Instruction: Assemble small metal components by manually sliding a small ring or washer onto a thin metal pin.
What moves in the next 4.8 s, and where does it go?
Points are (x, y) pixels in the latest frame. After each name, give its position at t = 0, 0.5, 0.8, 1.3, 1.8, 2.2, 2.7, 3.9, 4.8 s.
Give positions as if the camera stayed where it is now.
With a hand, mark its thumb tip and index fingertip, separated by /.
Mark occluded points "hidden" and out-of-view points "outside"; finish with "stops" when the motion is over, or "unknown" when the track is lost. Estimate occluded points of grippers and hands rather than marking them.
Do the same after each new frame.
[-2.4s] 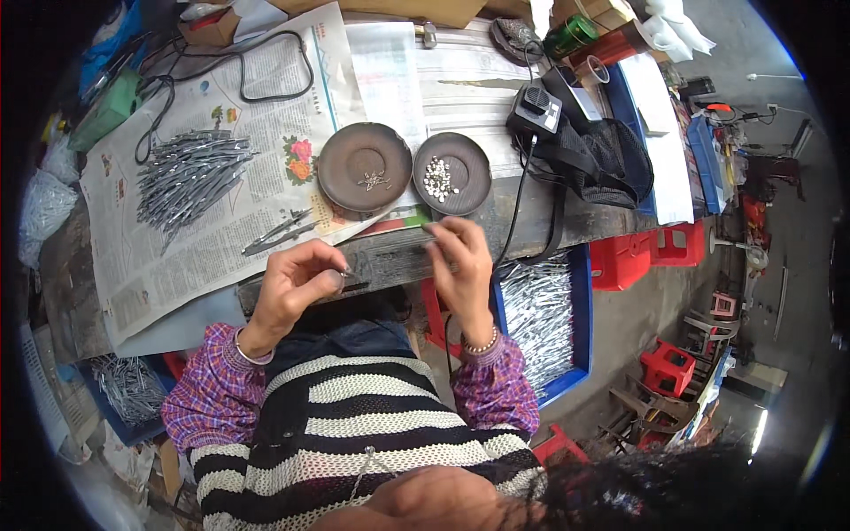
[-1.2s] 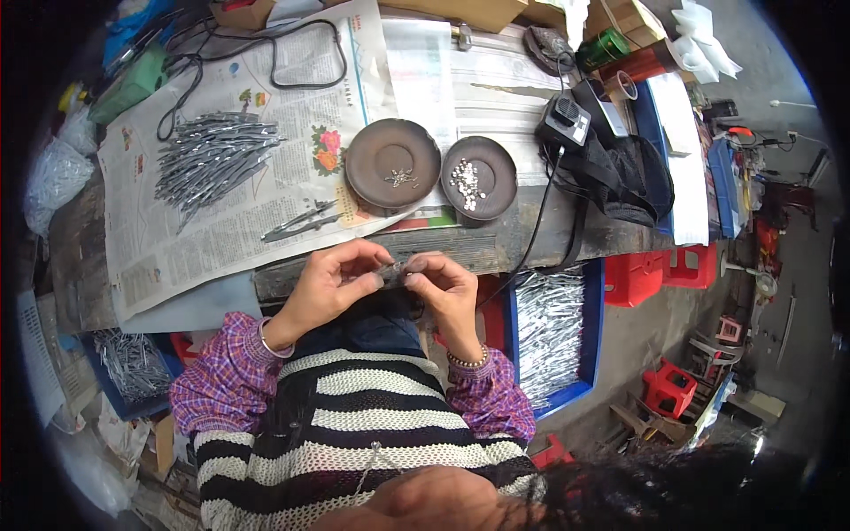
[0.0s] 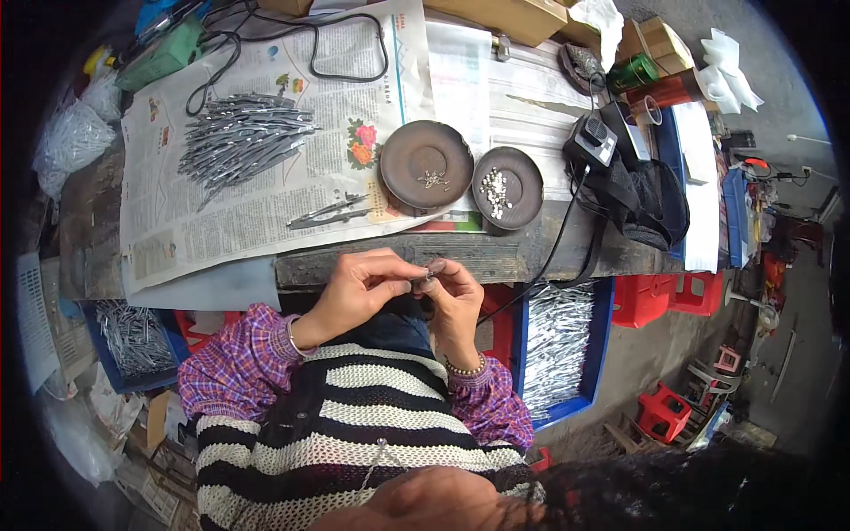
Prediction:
slim metal pin piece: (422, 277) (423, 274) (424, 273) (421, 272) (419, 275) (347, 199) hidden (329, 219) (329, 219)
slim metal pin piece: (331, 207) (331, 207) (331, 207) (331, 207) (331, 207) (335, 206) (340, 206) (404, 272) (409, 277)
left hand: (407, 288)/(421, 274) (401, 282)/(418, 268) (404, 280)/(420, 267) (405, 280)/(417, 268) (403, 282)/(416, 270) (341, 204)/(355, 188) (336, 209)/(347, 195) (387, 278)/(401, 266) (399, 284)/(411, 273)
right hand: (423, 281)/(428, 267) (431, 274)/(421, 274) (424, 278)/(419, 276) (426, 275)/(424, 269) (444, 266)/(444, 254) (434, 274)/(426, 268) (424, 275)/(416, 270) (413, 273)/(417, 274) (417, 279)/(417, 287)

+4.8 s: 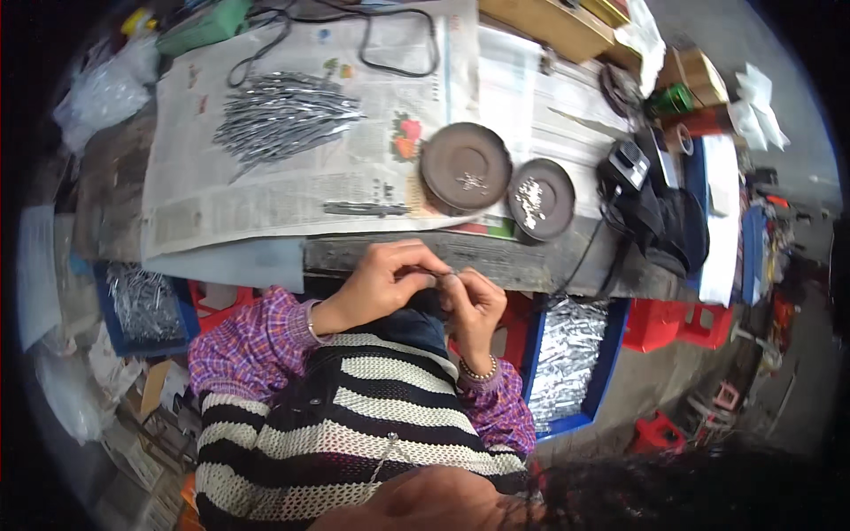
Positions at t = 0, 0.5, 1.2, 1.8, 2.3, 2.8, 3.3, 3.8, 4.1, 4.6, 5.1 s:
slim metal pin piece: (438, 276) (395, 201) (358, 195) (345, 192) (344, 192) hidden hidden hidden hidden hidden hidden
slim metal pin piece: hidden hidden hidden hidden (239, 168) (315, 256) (407, 277) (402, 292) (408, 295) (417, 299) (415, 302)
left hand: (429, 281)/(442, 271) (389, 205)/(400, 193) (301, 189)/(304, 179) (244, 176)/(243, 172) (219, 178)/(219, 171) (287, 256)/(289, 250) (546, 459)/(574, 439) (537, 383)/(556, 370) (467, 280)/(501, 267) (440, 203)/(460, 176) (438, 205)/(444, 194)
right hand: (447, 278)/(445, 287) (440, 281)/(433, 280) (420, 292)/(419, 282) (370, 212)/(357, 188) (374, 206)/(357, 184) (348, 282)/(341, 246) (402, 297)/(392, 287) (413, 316)/(408, 292) (415, 319)/(404, 304) (425, 312)/(407, 303) (423, 313)/(414, 297)

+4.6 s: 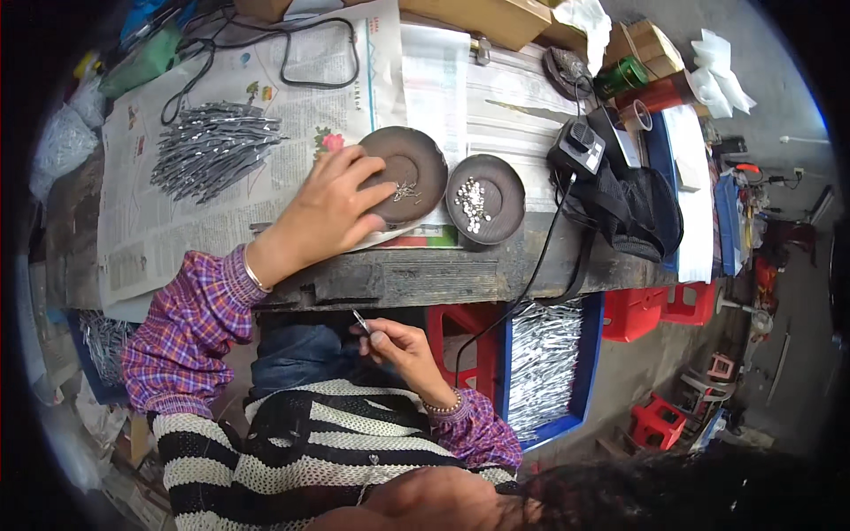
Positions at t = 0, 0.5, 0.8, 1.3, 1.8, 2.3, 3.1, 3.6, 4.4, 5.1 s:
slim metal pin piece: (363, 324) (362, 327) (365, 327) (382, 314) (381, 311) (384, 307) (388, 300) (376, 306) (377, 306) (377, 316)
left hand: (370, 218)/(386, 186) (368, 221)/(372, 208) (372, 211)/(373, 203) (377, 190)/(384, 183) (372, 207)/(387, 186) (369, 219)/(375, 204) (357, 300)/(363, 293) (358, 300)/(362, 286) (360, 304)/(361, 287) (366, 312)/(364, 291)
right hand: (372, 337)/(354, 329) (371, 338)/(360, 321) (375, 336)/(362, 324) (386, 325)/(372, 311) (385, 322)/(372, 307) unknown

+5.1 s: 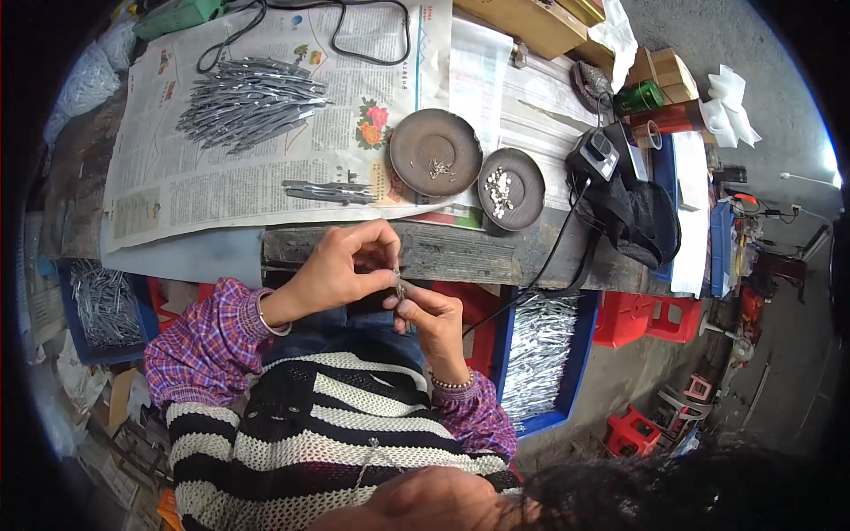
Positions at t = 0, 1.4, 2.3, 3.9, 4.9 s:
slim metal pin piece: (400, 287) (398, 271) (406, 274) (413, 274) (413, 272)
left hand: (391, 281)/(393, 260) (398, 279)/(399, 266) (390, 281)/(403, 264) (395, 280)/(411, 267) (394, 277)/(413, 266)
right hand: (401, 303)/(392, 290) (517, 240)/(525, 224) (411, 282)/(427, 272) (423, 275)/(415, 273) (414, 277)/(411, 271)

